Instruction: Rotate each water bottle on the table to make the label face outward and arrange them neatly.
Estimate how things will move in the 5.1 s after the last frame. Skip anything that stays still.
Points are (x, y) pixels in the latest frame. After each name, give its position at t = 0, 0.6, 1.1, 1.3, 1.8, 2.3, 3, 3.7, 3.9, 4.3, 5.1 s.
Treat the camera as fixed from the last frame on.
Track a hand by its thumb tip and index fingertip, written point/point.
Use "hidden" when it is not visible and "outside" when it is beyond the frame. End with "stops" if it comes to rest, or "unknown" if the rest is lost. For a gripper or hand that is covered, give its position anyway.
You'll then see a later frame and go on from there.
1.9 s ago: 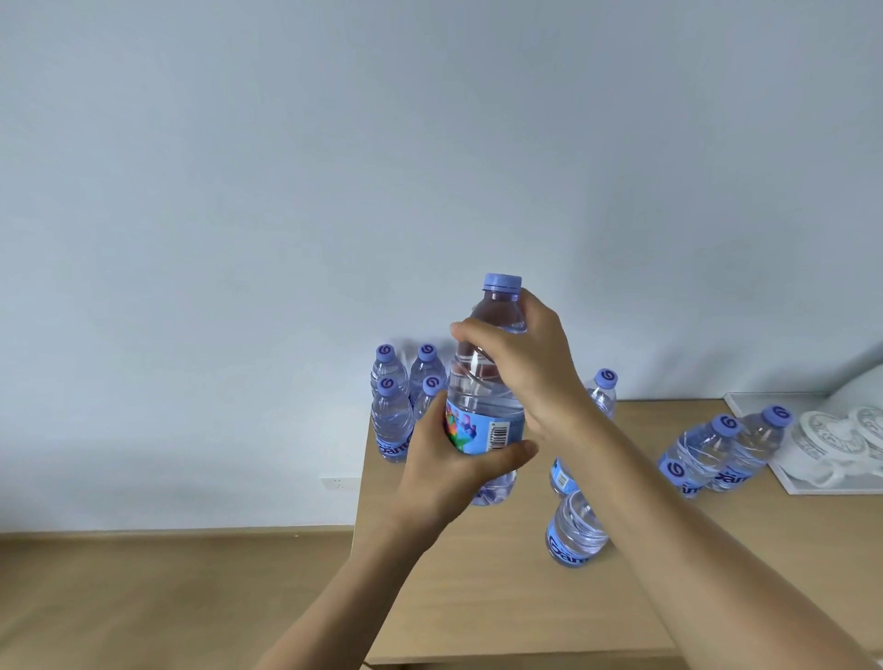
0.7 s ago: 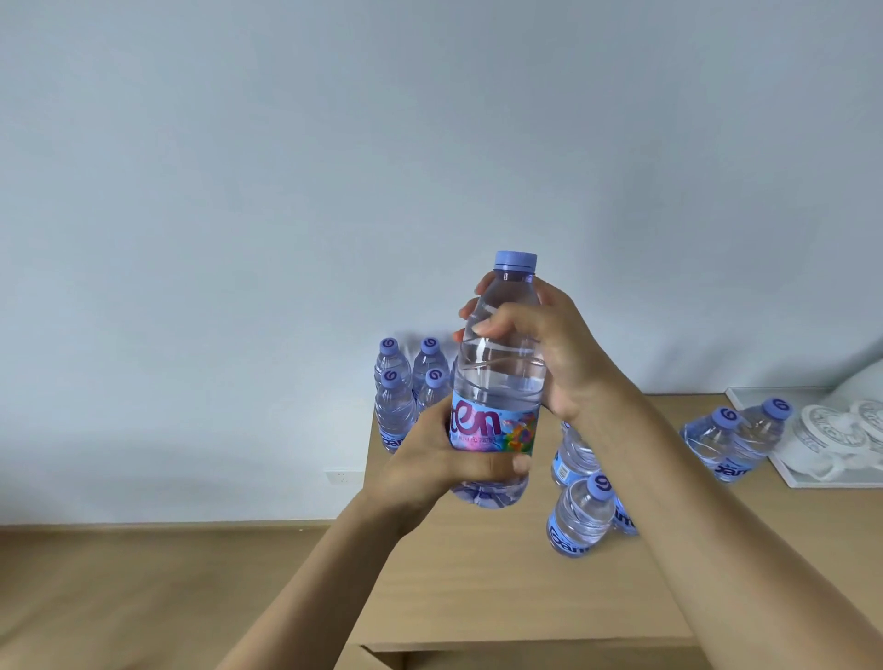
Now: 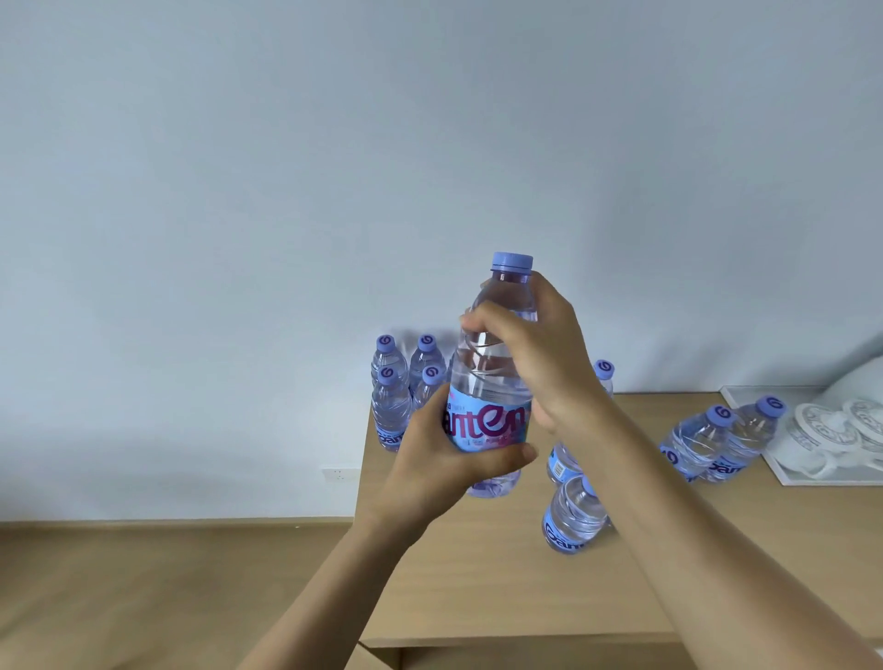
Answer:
clear water bottle with blue cap: (493, 378) (492, 378) (485, 383) (470, 388) (446, 412) (435, 453) (466, 486) (483, 431) (483, 417) (479, 401) (480, 404)
left hand: (531, 455)/(498, 401) (528, 455)/(494, 397) (516, 477)/(490, 420) (500, 477)/(477, 430) (472, 493)/(456, 445) (448, 521)/(442, 478) (473, 546)/(461, 491) (490, 476)/(468, 453) (489, 457)/(466, 447) (485, 444)/(466, 442) (496, 462)/(488, 458)
right hand: (465, 321)/(481, 308) (464, 320)/(492, 303) (462, 329)/(473, 306) (443, 322)/(457, 315) (432, 341)/(433, 344) (423, 395)/(424, 392) (454, 466)/(459, 457) (475, 421)/(478, 404) (475, 407)/(479, 392) (472, 392)/(474, 378) (491, 411)/(503, 391)

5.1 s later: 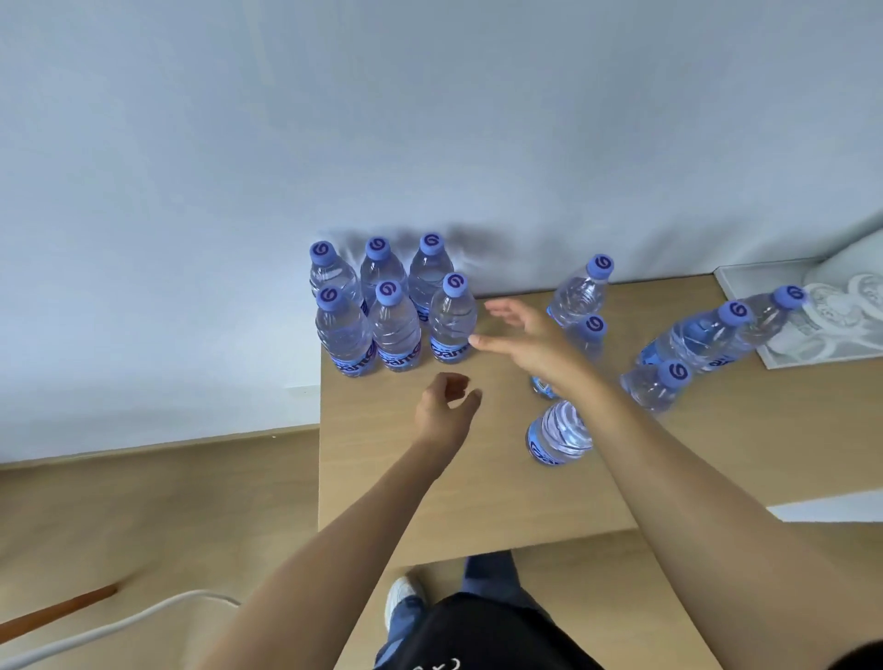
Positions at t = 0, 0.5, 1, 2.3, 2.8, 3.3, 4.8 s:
clear water bottle with blue cap: (561, 432) (561, 432) (562, 434) (582, 345) (582, 348) (591, 337) (564, 331)
left hand: (475, 389)/(466, 383) (492, 437)/(493, 426) (530, 461)/(508, 418) (654, 441)/(589, 366) (635, 463)/(600, 417) (665, 472)/(610, 385) (642, 480)/(581, 393)
right hand: (468, 335)/(481, 305) (545, 406)/(563, 373) (545, 411)/(552, 405) (568, 287)/(610, 266) (585, 274)/(584, 235) (590, 298)/(597, 250) (551, 290)/(579, 244)

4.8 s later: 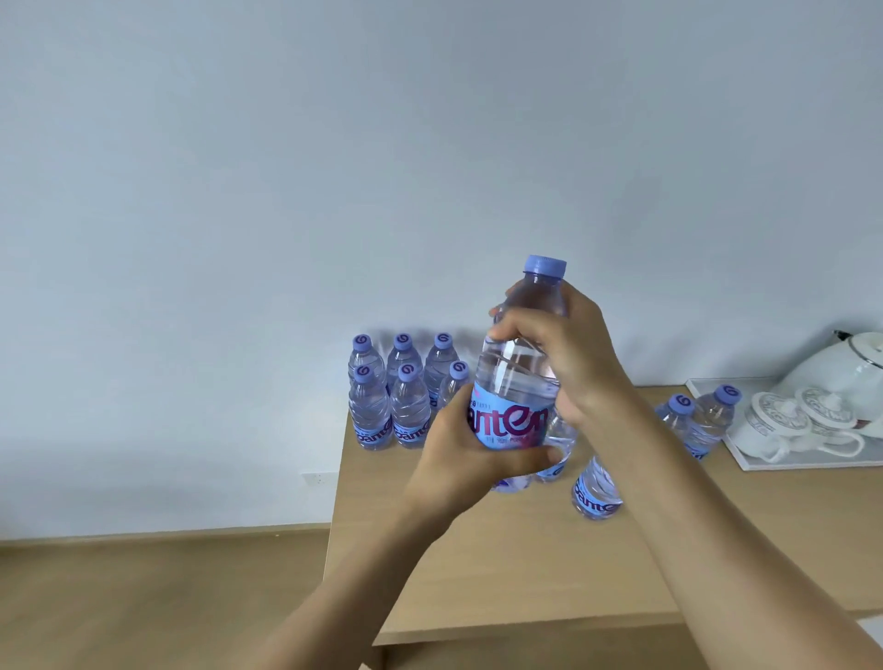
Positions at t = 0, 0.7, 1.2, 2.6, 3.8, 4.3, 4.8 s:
clear water bottle with blue cap: (517, 376) (480, 377) (482, 414) (368, 462) (366, 452) (368, 443) (369, 443)
left hand: (558, 457)/(524, 408) (515, 453)/(481, 410) (502, 488)/(484, 450) (382, 531)/(373, 493) (388, 487)/(365, 454) (387, 472)/(368, 443) (380, 493)/(343, 467)
right hand: (494, 333)/(508, 312) (452, 326)/(470, 320) (459, 368)/(470, 364) (339, 418)/(358, 414) (345, 448)/(351, 424) (349, 438)/(356, 413) (370, 453)/(391, 414)

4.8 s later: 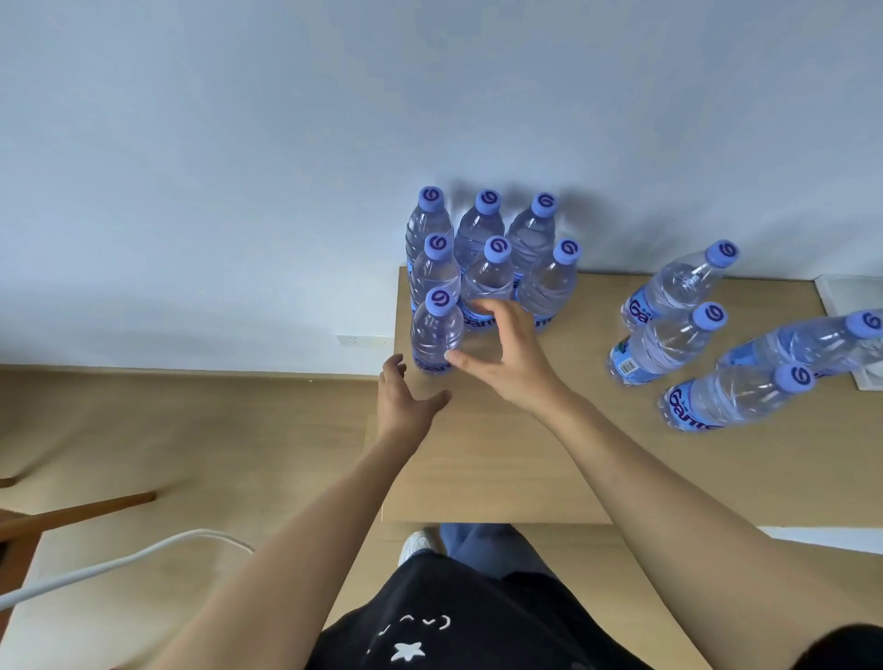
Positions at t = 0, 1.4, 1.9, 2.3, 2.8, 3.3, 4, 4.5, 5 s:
clear water bottle with blue cap: (664, 345) (651, 343) (633, 308) (656, 262) (708, 213) (700, 207) (724, 204) (737, 202) (754, 200)
left hand: (449, 390)/(401, 355) (626, 388)/(602, 352) (662, 364)/(629, 314) (692, 326)/(658, 275) (768, 310)/(723, 247) (759, 298)/(716, 248) (797, 311)/(741, 249) (805, 314)/(753, 238) (837, 317)/(761, 259)
right hand: (448, 355)/(472, 305) (650, 313)/(662, 320) (644, 249)/(646, 263) (689, 149)/(686, 184) (733, 95)/(736, 99) (743, 65)/(736, 97) (761, 96)/(781, 81) (770, 109)/(809, 83) (810, 88)/(813, 68)

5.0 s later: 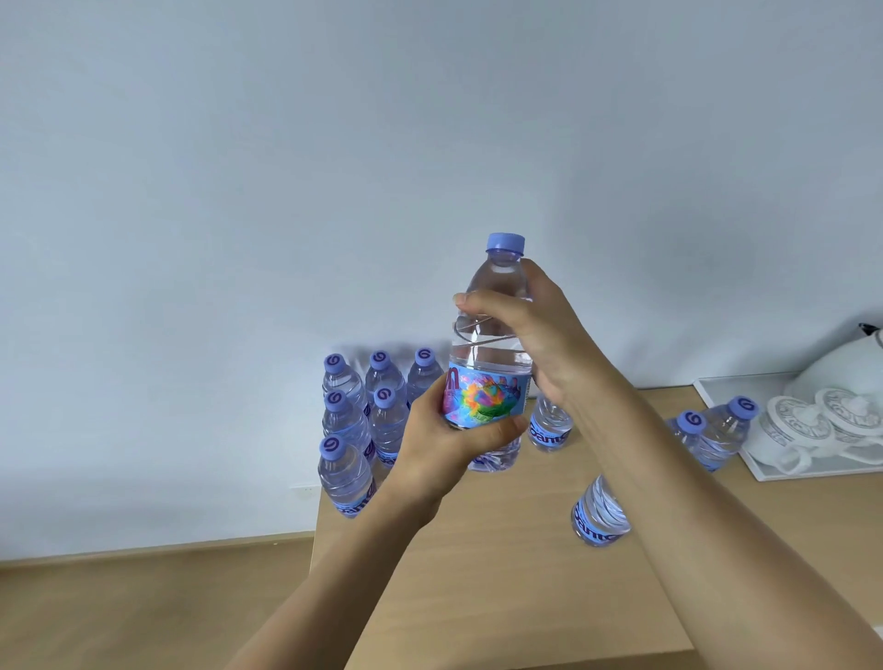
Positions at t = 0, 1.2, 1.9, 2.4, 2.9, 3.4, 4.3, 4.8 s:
clear water bottle with blue cap: (491, 354) (484, 369) (478, 362) (476, 360) (470, 366) (446, 387) (408, 484) (400, 516)
left hand: (525, 429)/(500, 392) (517, 439)/(493, 403) (515, 432)/(484, 396) (513, 445)/(483, 395) (512, 443)/(466, 397) (482, 463)/(457, 427) (439, 542)/(404, 500) (429, 552)/(395, 518)
right hand: (458, 301)/(478, 284) (438, 309)/(470, 286) (441, 298)/(467, 289) (448, 313)/(461, 292) (440, 312)/(459, 299) (418, 314)/(426, 324) (391, 474)/(397, 459) (380, 517)/(381, 487)

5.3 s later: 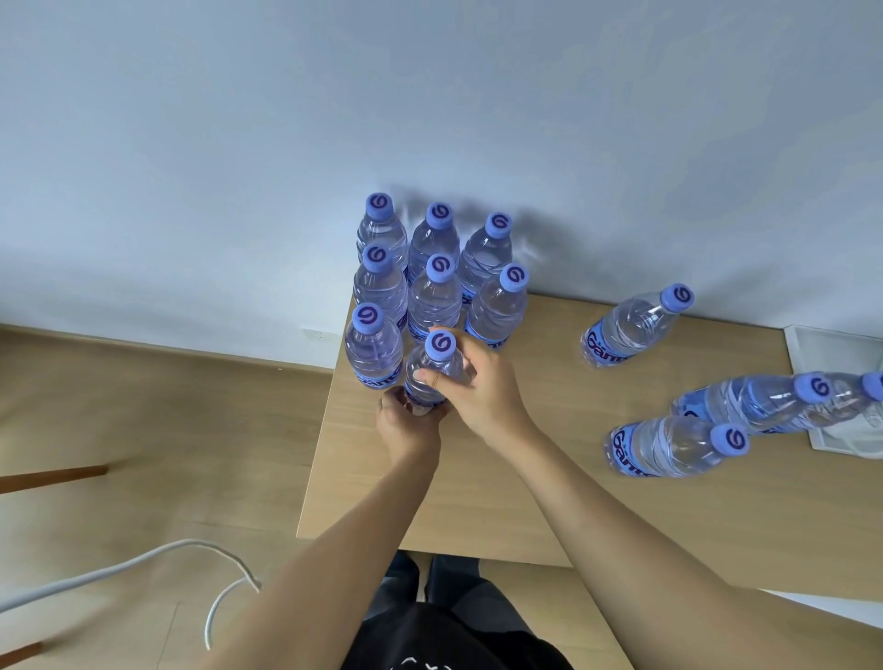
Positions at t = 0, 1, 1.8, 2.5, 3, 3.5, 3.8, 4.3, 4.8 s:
clear water bottle with blue cap: (675, 446) (675, 446) (690, 451) (726, 387) (831, 356) (827, 342) (813, 329) (824, 341) (789, 328)
left hand: (445, 404)/(413, 388) (521, 415)/(491, 395) (645, 459)/(636, 410) (704, 457)/(680, 368) (788, 451)/(746, 378) (782, 442)/(753, 353) (765, 434)/(735, 338) (778, 449)/(739, 374) (753, 445)/(715, 356)
right hand: (415, 372)/(427, 333) (482, 366)/(510, 321) (671, 423)/(700, 404) (755, 303)/(732, 338) outside/(820, 238) (832, 200)/(836, 224) (855, 169)/(845, 209) (856, 196)/(822, 204) (809, 170)/(817, 203)

